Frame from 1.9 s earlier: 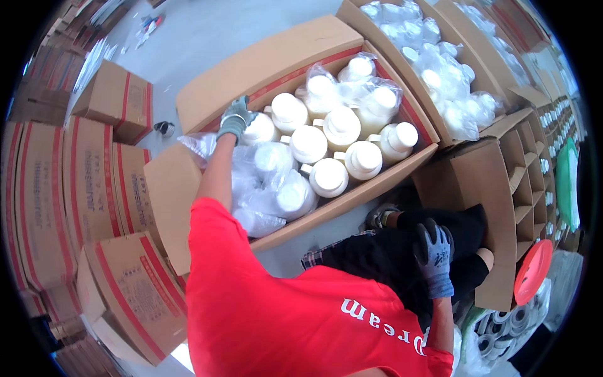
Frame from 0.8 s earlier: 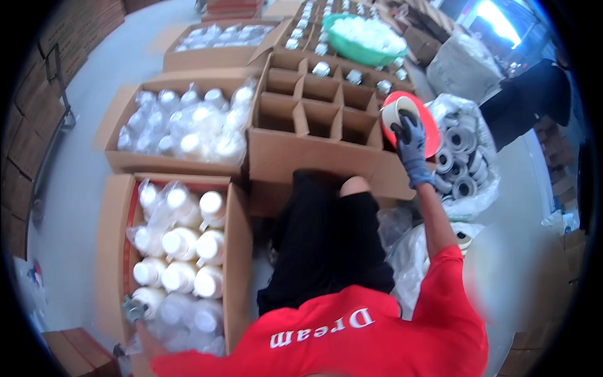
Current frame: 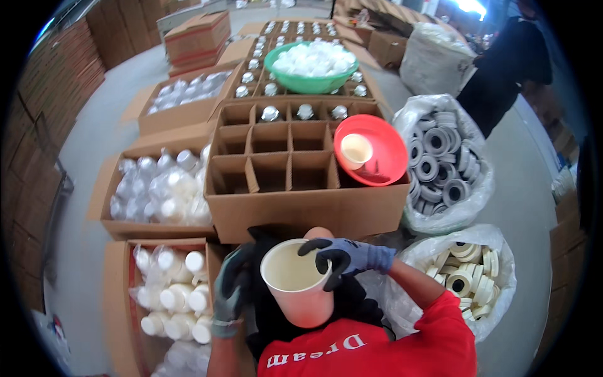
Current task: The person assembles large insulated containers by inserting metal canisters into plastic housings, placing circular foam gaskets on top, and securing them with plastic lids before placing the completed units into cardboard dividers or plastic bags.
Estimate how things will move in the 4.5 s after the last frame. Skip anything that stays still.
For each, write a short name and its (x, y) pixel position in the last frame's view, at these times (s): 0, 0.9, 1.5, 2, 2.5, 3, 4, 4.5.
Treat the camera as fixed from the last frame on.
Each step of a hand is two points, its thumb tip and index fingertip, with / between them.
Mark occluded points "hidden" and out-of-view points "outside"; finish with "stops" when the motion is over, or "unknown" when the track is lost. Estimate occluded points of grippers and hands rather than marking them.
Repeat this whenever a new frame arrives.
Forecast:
cream plastic thermos housing: (299, 283) (307, 267) (312, 288) (299, 298) (275, 308) (285, 276) (329, 288) (320, 288)
silver vacuum canister: (339, 113) (338, 106) (290, 180) (262, 255) (313, 289) (328, 246) (310, 261) (320, 268)
cream round base lid: hidden hidden hidden hidden hidden hidden (435, 283) (319, 226)
left hand: (254, 279)/(254, 260) (309, 257)/(313, 243) (239, 189)/(236, 172) (254, 261)/(249, 227) (270, 322)/(266, 295) (283, 291)/(268, 267) (310, 270)/(315, 252) (318, 251)/(323, 216)
right hand: (327, 282)/(321, 264) (337, 101)/(337, 89) (349, 179)/(349, 158) (343, 295)/(337, 274) (323, 326)/(303, 276) (325, 289)/(335, 227) (428, 280)/(435, 281) (360, 227)/(349, 232)

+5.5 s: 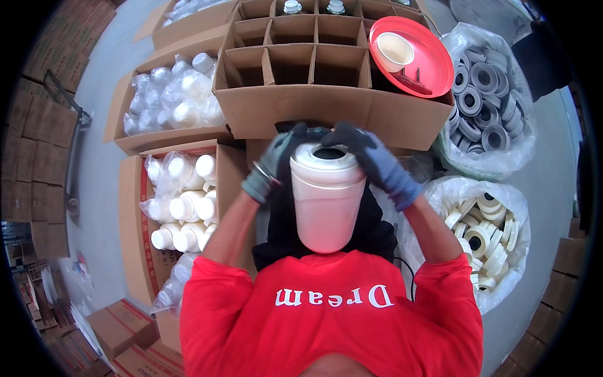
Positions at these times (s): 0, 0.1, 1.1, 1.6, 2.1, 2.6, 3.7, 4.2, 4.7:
cream plastic thermos housing: (327, 203) (328, 207) (324, 205) (372, 215) (372, 201) (365, 214) (364, 192) (311, 175) (294, 110)
cream cup-shaped cap: (394, 51) (394, 51) (394, 51) (394, 51) (394, 51) (394, 51) (394, 51) (393, 52) (379, 139)
cream round base lid: (327, 158) (327, 167) (330, 166) (417, 210) (422, 211) (414, 201) (401, 151) (297, 126) hidden
left hand: (296, 138)/(312, 138) (295, 144)/(313, 144) (301, 155)/(304, 137) (336, 206)/(345, 193) (340, 188)/(351, 177) (324, 193)/(332, 180) (304, 192)/(305, 182) (264, 177)/(278, 177) (260, 139)/(272, 160)
right hand: (339, 143)/(333, 144) (336, 147)/(330, 149) (357, 214)/(342, 181) (408, 195)/(405, 180) (410, 181)/(401, 170) (412, 182)/(400, 164) (405, 164)/(377, 127) (397, 71)/(405, 56) (380, 161)/(386, 128)

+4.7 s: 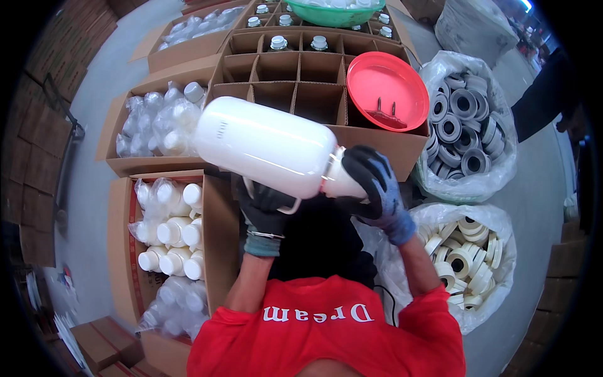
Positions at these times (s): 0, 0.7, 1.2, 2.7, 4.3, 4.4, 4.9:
cream plastic thermos housing: (269, 149) (286, 153) (272, 172) (306, 205) (299, 242) stops
cream cup-shaped cap: (347, 175) (355, 193) (321, 239) hidden (294, 187) stops
red two-pronged wrench: (386, 118) (386, 118) (383, 116) (406, 132) (399, 104) stops
clear plastic bag: hidden hidden hidden hidden (385, 196) (381, 178) (315, 173)
left hand: (239, 175)/(249, 195) (254, 171)/(258, 200) (223, 189)/(247, 177) (289, 190)/(295, 173) (372, 186)/(366, 186) (361, 137)/(362, 146) (264, 239)/(255, 227)
right hand: (349, 195)/(353, 165) (346, 216)/(355, 182) (387, 128)/(391, 118) (412, 152)/(398, 132) (426, 229)/(412, 217) (411, 216)/(396, 202) (339, 213)/(341, 204)

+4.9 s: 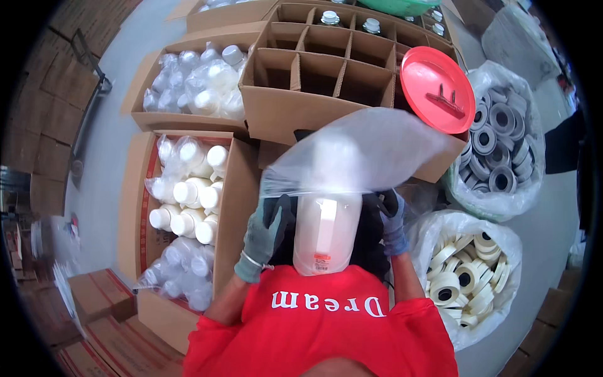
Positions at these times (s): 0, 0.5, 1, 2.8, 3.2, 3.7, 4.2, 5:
cream plastic thermos housing: (327, 224) (327, 224) (306, 227) (176, 78) (226, 54) (230, 57) stops
cream cup-shaped cap: (334, 162) (334, 162) (296, 167) (162, 102) (209, 49) (229, 50) stops
clear plastic bag: (353, 153) (349, 187) (310, 212) (178, 84) (221, 53) (230, 53) stops
grey plastic thermos housing: (236, 62) (236, 62) (236, 62) (228, 51) (208, 5) (250, 75) (330, 171) (333, 183)
grey cup-shaped cap: (233, 55) (233, 55) (233, 55) (224, 27) outside (315, 57) (451, 96) (437, 91)
left hand: (286, 213)/(278, 198) (305, 285)/(293, 275) (279, 219)/(277, 200) (189, 101)/(192, 92) (230, 66)/(226, 67) (204, 91)/(227, 79) (295, 142)/(300, 136) (323, 147)/(336, 161)
right hand: (368, 199)/(372, 190) (361, 237)/(361, 219) (361, 276)/(363, 268) (235, 54)/(237, 54) (244, 4)/(240, 4) (341, 83)/(330, 61) (442, 110)/(460, 77) (370, 22)/(379, 11)

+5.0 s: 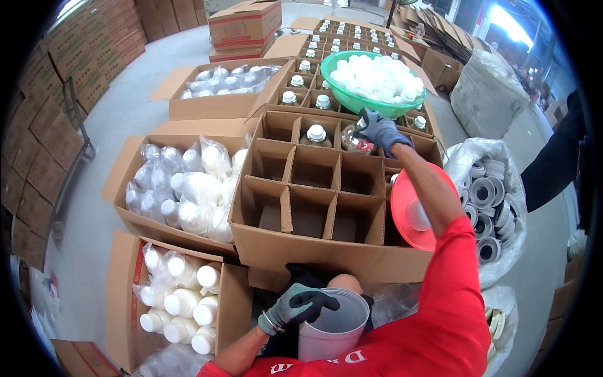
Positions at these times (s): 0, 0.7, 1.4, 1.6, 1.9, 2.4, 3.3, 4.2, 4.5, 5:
grey plastic thermos housing: (332, 325) (337, 353) (306, 352) (285, 358) (289, 355) (321, 326) (321, 328) (330, 338) stops
silver vacuum canister: (358, 139) (358, 247) (265, 305) (330, 363) (308, 339) (363, 292) (372, 318) (335, 322) (346, 321) (344, 320)
grey round base lid: hidden hidden hidden hidden hidden hidden hidden hidden (454, 257) (417, 276)
left hand: (322, 299)/(333, 305) (300, 248)/(290, 215) (264, 317)/(262, 294) (258, 342)/(253, 324) (270, 337)/(267, 317) (289, 309)/(288, 290) (265, 296)/(272, 283) (334, 324)/(340, 305) (346, 326)/(342, 310) (397, 274)/(411, 263)
right hand: (356, 133)/(364, 117) (413, 264)/(423, 237) (350, 367)/(351, 348) outside/(327, 352) outside/(308, 353) (360, 364)/(393, 306) (360, 366)/(397, 323) (439, 228)/(454, 228) (454, 243)/(459, 241) (432, 268)/(455, 245)

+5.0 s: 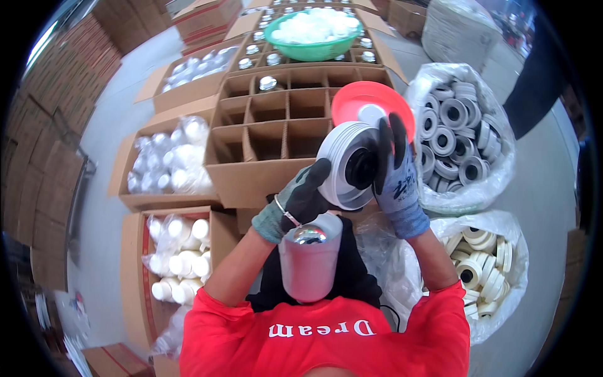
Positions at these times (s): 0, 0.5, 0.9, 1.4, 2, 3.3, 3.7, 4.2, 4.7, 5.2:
red two-pronged wrench: (394, 129) (394, 129) (394, 129) (394, 129) (394, 129) (394, 129) (394, 129) (394, 129) (394, 129) (379, 127)
grey plastic thermos housing: (309, 259) (309, 259) (305, 261) (305, 266) (332, 260) (336, 248) (333, 263) (277, 222) (258, 196) (268, 224)
grey cup-shaped cap: (371, 115) (371, 115) (371, 115) (371, 115) (371, 115) (371, 115) (371, 115) (368, 126) (322, 218) (301, 278)
grey round base lid: (351, 166) (327, 176) (302, 223) (312, 237) (388, 255) (386, 238) (370, 229) (244, 178) stops
left hand: (317, 158)/(348, 159) (320, 211)/(324, 166) (294, 246)/(303, 216) (283, 218)/(282, 202) (305, 254)/(312, 244) (303, 255)/(310, 242) (292, 261)/(292, 242) (237, 232)/(247, 235) (236, 220)/(242, 240) (229, 236)/(241, 225)
right hand: (372, 161)/(379, 128) (343, 188)/(329, 179) (321, 213)/(312, 202) (324, 268)/(313, 240) (386, 231)/(371, 224) (378, 214)/(358, 214) (353, 220)/(344, 210) (374, 135)/(353, 114) (338, 238)/(333, 217) (371, 156)/(372, 143)

